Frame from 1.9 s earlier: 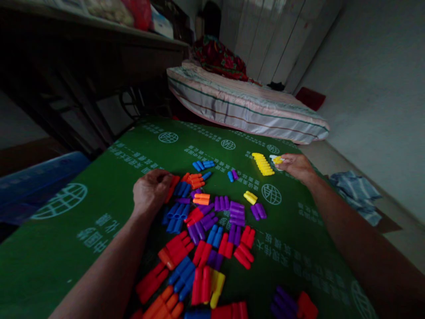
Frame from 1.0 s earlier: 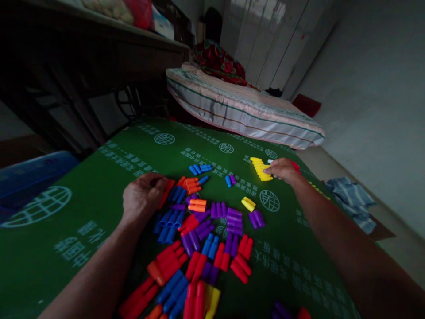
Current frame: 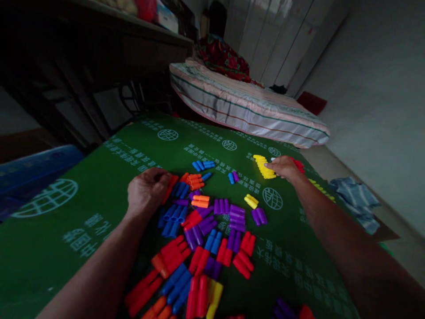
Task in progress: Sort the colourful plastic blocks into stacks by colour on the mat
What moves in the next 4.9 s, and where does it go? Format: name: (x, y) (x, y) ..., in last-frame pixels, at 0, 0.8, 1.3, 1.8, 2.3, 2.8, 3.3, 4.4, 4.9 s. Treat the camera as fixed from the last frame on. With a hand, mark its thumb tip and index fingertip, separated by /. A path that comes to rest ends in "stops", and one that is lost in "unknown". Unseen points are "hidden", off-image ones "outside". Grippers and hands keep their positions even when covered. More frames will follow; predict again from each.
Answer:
yellow three-prong block: (214, 298) (214, 298) (214, 298) (214, 298) (214, 298) (214, 298) hidden (228, 296) (244, 305)
purple three-prong block: (213, 269) (213, 269) (213, 269) (213, 269) (213, 269) (213, 269) (213, 269) (228, 268) (249, 280)
right hand: (265, 166)/(270, 168) (267, 166)/(269, 167) (267, 166)/(270, 166) (266, 166)/(269, 167) (265, 165)/(268, 167) (269, 163)/(273, 165) (254, 185)/(253, 180) (240, 292)/(227, 291) (262, 297)/(249, 286)

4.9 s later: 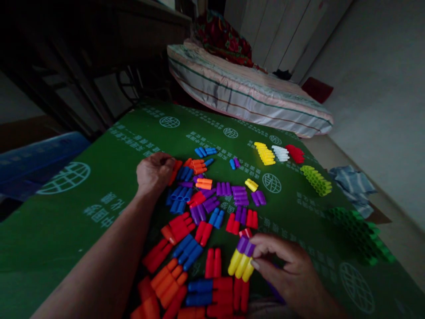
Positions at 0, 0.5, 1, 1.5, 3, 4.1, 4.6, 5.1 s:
yellow three-prong block: (242, 265) (237, 259) (222, 263) (221, 169) (267, 205) (262, 148) stops
purple three-prong block: (246, 246) (238, 240) (224, 239) (210, 178) hidden hidden hidden hidden
left hand: (172, 160)/(172, 160) (172, 161)/(172, 160) (171, 160)/(173, 161) (185, 159)/(186, 163) (164, 153)/(163, 151) (170, 154)/(168, 154) stops
right hand: (257, 259)/(246, 250) (252, 260)/(236, 245) (236, 260)/(219, 252) (215, 179)/(216, 177) (271, 211)/(266, 204) (259, 147)/(262, 145) unknown

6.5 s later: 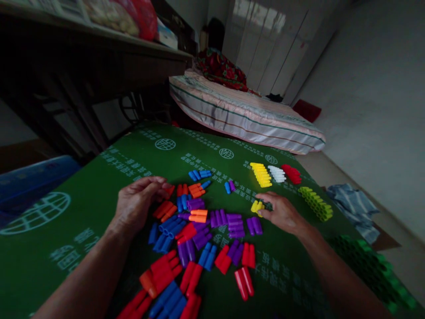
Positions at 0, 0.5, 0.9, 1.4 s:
yellow two-prong block: (257, 206) (266, 168) (260, 167) (260, 167)
right hand: (260, 212)/(254, 198) (264, 172)/(265, 168) (262, 169)/(263, 166) (261, 168)/(263, 166)

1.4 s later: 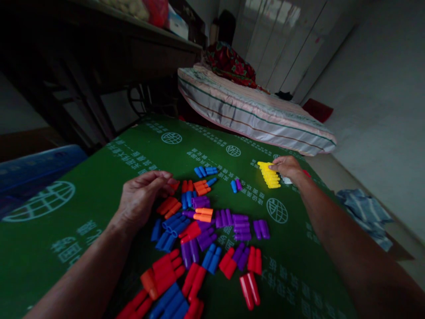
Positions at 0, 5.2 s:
right hand: (269, 167)/(271, 165) outside

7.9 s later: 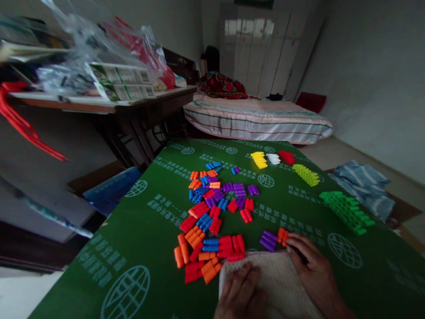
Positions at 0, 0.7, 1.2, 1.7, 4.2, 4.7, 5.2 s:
orange two-prong block: (215, 185) (215, 185) (215, 185) (215, 185) (220, 193) (227, 200) (227, 200)
left hand: (256, 299)/(259, 296) (264, 311)/(258, 300) (242, 256)/(232, 233) (246, 264)/(236, 236) (224, 198)/(218, 189) (216, 206)/(214, 195) (243, 202)/(241, 188)

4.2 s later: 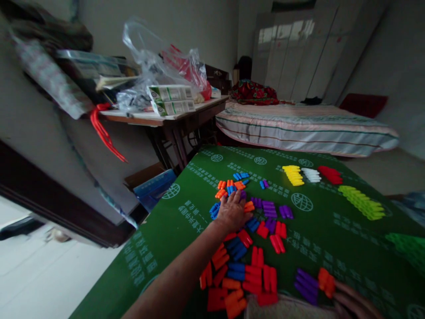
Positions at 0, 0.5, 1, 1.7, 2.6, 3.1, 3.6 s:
orange two-prong block: (249, 206) (255, 215) stops
left hand: (253, 213)/(246, 200) (245, 222)/(242, 207) (274, 222)/(273, 205) (203, 194)/(197, 191) (200, 196)/(193, 193) stops

